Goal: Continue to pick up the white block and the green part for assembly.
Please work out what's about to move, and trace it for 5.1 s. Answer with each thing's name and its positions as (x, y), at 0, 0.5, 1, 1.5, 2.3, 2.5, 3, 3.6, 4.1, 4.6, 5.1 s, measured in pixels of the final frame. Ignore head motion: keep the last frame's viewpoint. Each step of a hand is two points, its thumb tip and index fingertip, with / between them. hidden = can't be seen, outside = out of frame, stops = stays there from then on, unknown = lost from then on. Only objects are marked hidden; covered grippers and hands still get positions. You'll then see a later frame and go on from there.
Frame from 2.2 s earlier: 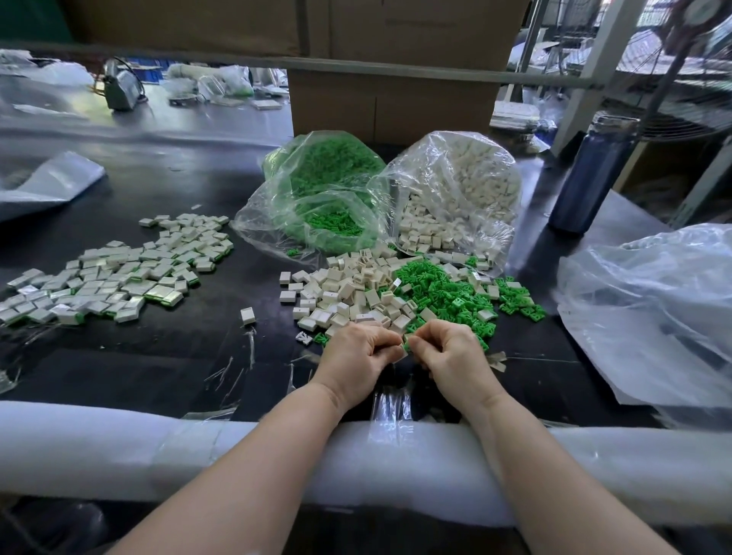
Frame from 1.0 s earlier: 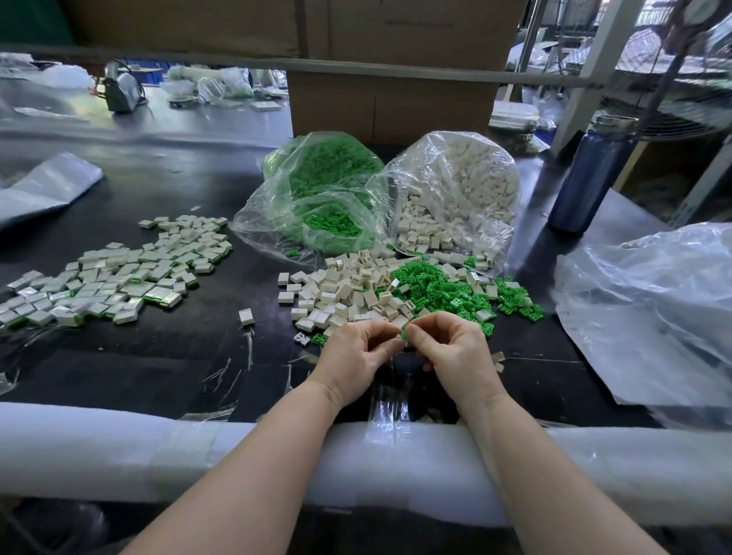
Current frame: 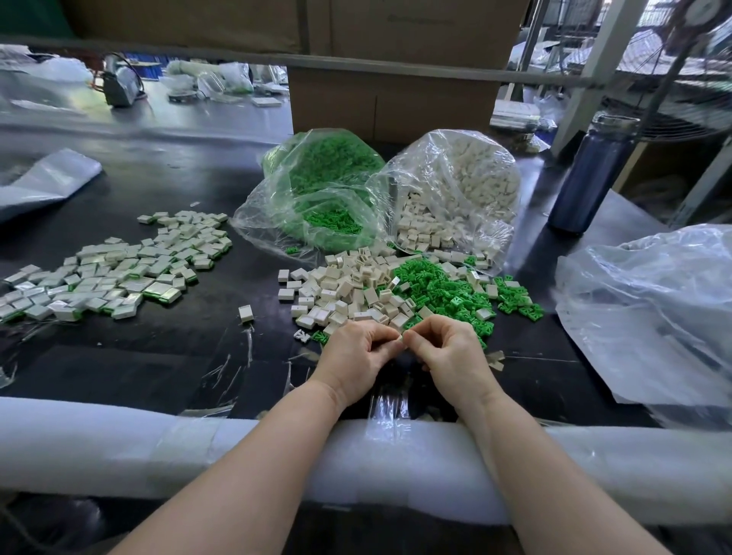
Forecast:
left hand: (404, 338)/(405, 334) (398, 337)/(403, 334) (406, 340)/(413, 330) (411, 350)/(418, 337) (412, 352)/(417, 345) (413, 351)/(417, 345) (412, 346)/(414, 343) (415, 352)/(418, 346) stops
right hand: (399, 332)/(401, 341) (395, 333)/(399, 339) (395, 330)/(384, 335) (395, 336)/(388, 341) (395, 338)/(391, 344) (397, 339)/(392, 345) (396, 332)/(388, 340) (397, 338)/(392, 347) stops

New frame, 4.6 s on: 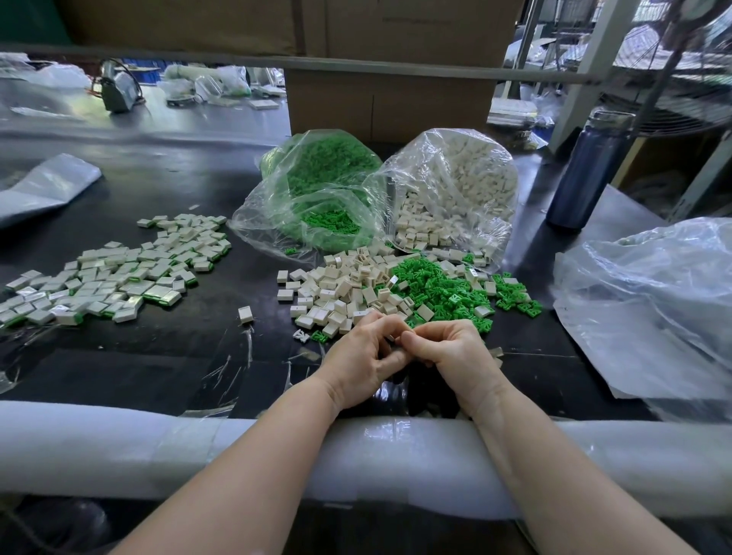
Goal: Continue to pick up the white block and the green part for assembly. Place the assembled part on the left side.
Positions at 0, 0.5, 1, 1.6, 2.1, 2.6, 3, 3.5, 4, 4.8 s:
green plastic part: hidden hidden hidden hidden hidden (402, 329) (402, 331) (307, 300) hidden hidden
left hand: (414, 352)/(417, 344) (414, 350)/(416, 345) (416, 353)/(415, 345) (416, 351)/(416, 346) (414, 350)/(416, 345) (405, 334)/(405, 328) (402, 334)/(403, 325) (297, 301)/(298, 287) (256, 299)/(254, 290) (275, 291)/(289, 284)
right hand: (395, 337)/(392, 345) (396, 338)/(391, 345) (396, 340)/(391, 344) (396, 340)/(392, 344) (397, 337)/(393, 346) (403, 326)/(401, 324) (406, 320)/(406, 325) (411, 324)/(413, 331) stops

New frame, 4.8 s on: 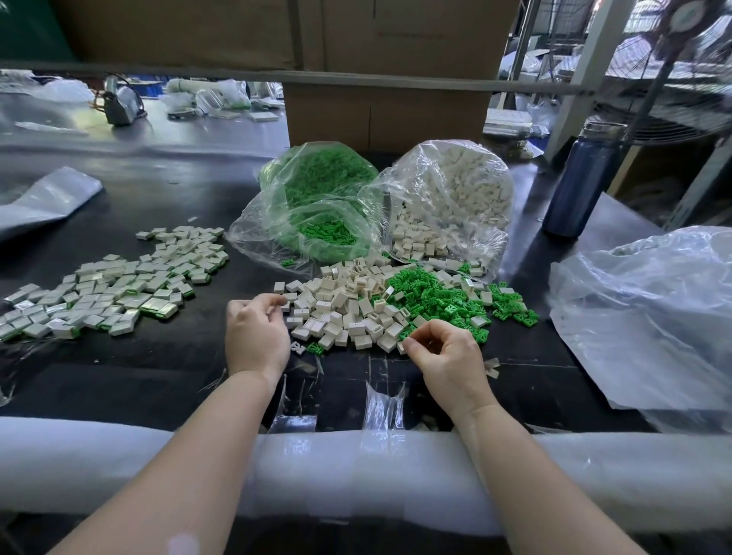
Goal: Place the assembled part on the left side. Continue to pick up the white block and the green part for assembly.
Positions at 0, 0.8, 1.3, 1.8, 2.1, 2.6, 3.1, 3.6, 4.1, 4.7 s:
white block: hidden hidden (385, 344) (387, 342) (390, 340) (392, 341) (391, 343) (395, 349) (396, 360) (396, 347)
green plastic part: hidden (358, 334) (391, 337) (399, 335) (398, 337) (400, 339) (399, 339) (399, 349) (400, 360) hidden
left hand: (271, 303)/(285, 296) (360, 314)/(356, 330) (388, 327)/(397, 336) (383, 338)/(387, 323) (397, 343)/(391, 331) (396, 340)/(397, 333) (391, 339)/(394, 334) (395, 346)/(402, 344) (397, 356)/(402, 357) (396, 345)/(400, 333)
right hand: (402, 338)/(407, 348) (400, 337)/(400, 342) (389, 342)/(392, 340) (399, 340)/(402, 344) (398, 341)/(404, 345) (401, 340)/(397, 335) (401, 339)/(398, 335) (399, 345)/(398, 342) (398, 359)/(399, 354) (399, 343)/(402, 343)

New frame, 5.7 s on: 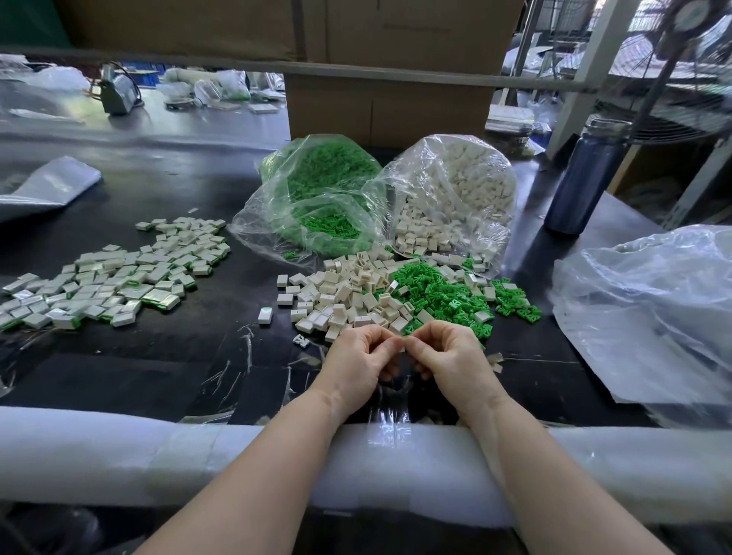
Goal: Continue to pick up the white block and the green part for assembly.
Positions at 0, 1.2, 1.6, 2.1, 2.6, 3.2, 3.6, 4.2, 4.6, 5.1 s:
white block: (403, 347) hidden hidden hidden hidden hidden hidden hidden (399, 339) (353, 315)
green plastic part: hidden hidden hidden hidden hidden hidden hidden hidden (400, 335) (355, 311)
left hand: (401, 338)/(407, 350) (403, 343)/(406, 335) (414, 352)/(416, 345) (418, 353)/(422, 346) (421, 355)/(420, 350) (420, 353)/(420, 348) (422, 356)/(419, 352) (420, 347)/(420, 342) (405, 338)/(408, 335) (358, 313)/(360, 301)
right hand: (398, 338)/(402, 348) (398, 328)/(391, 329) (395, 335)/(386, 345) (397, 341)/(389, 347) (397, 342)/(391, 349) (396, 340)/(389, 349) (397, 345)/(393, 353) (396, 332)/(389, 344) (402, 334)/(401, 329) (419, 320)/(421, 328)

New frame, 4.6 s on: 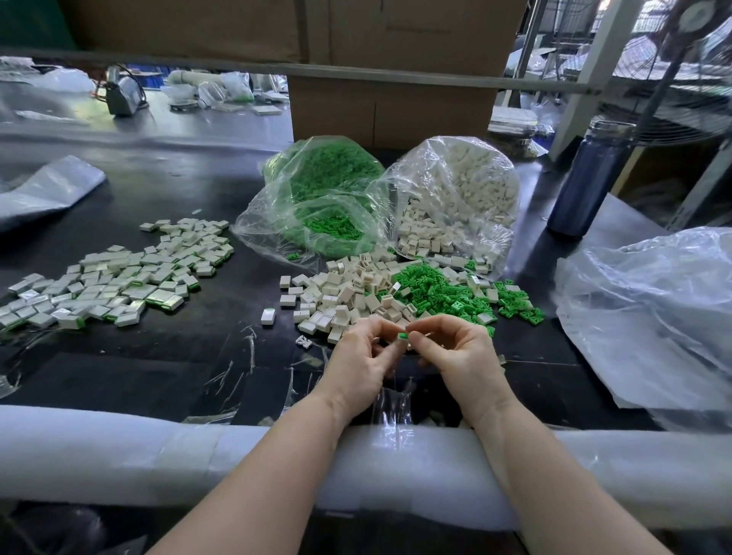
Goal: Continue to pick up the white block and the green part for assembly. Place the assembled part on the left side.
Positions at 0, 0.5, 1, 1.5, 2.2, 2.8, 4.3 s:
white block: (401, 341) (356, 316) (247, 317) (242, 321) stops
green plastic part: (403, 336) (358, 313) hidden hidden hidden hidden hidden
left hand: (408, 340)/(411, 337) (361, 314)/(363, 302) (276, 319)/(232, 303) (334, 323)/(337, 308) (375, 336)/(383, 328) (391, 344)/(393, 337) (389, 335)/(394, 329)
right hand: (405, 335)/(404, 331) (422, 322)/(424, 330) (467, 319)/(465, 316) (466, 347)/(456, 328) (434, 336)/(445, 331) (441, 333)/(437, 323) (416, 334)/(424, 336)

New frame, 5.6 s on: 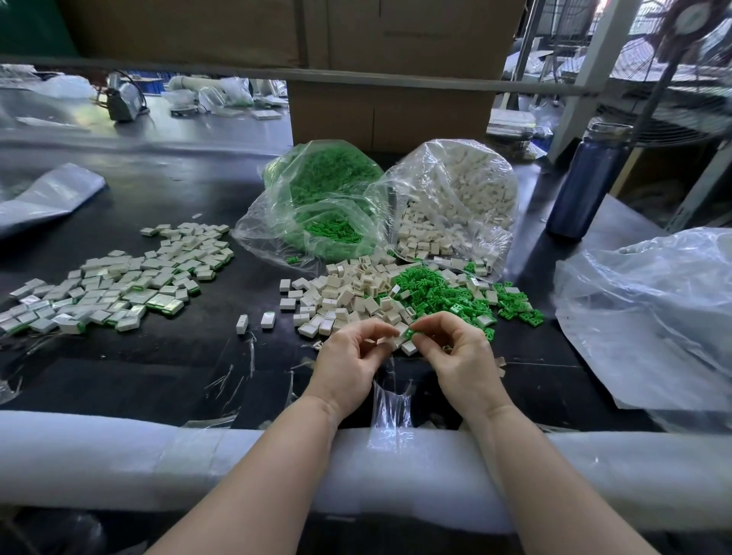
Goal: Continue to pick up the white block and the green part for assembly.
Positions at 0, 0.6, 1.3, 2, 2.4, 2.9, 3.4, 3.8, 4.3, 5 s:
white block: (395, 341) (399, 345) (403, 362) (402, 350) (402, 351) hidden hidden hidden hidden hidden
left hand: (393, 343)/(403, 334) (399, 348)/(405, 339) (401, 360)/(412, 358) (400, 339)/(405, 351) (402, 349)/(406, 360) (402, 345)/(413, 343) (396, 345)/(408, 340) (406, 351)/(413, 342) (409, 353)/(416, 344) (411, 358)/(416, 350)
right hand: (410, 336)/(409, 331) (403, 346)/(401, 343) (400, 360)/(408, 351) (404, 342)/(406, 345) (398, 350)/(401, 356) (399, 344)/(404, 348) (403, 330)/(396, 334) (395, 340)/(387, 349) (396, 342)/(386, 349) (400, 344)/(389, 353)

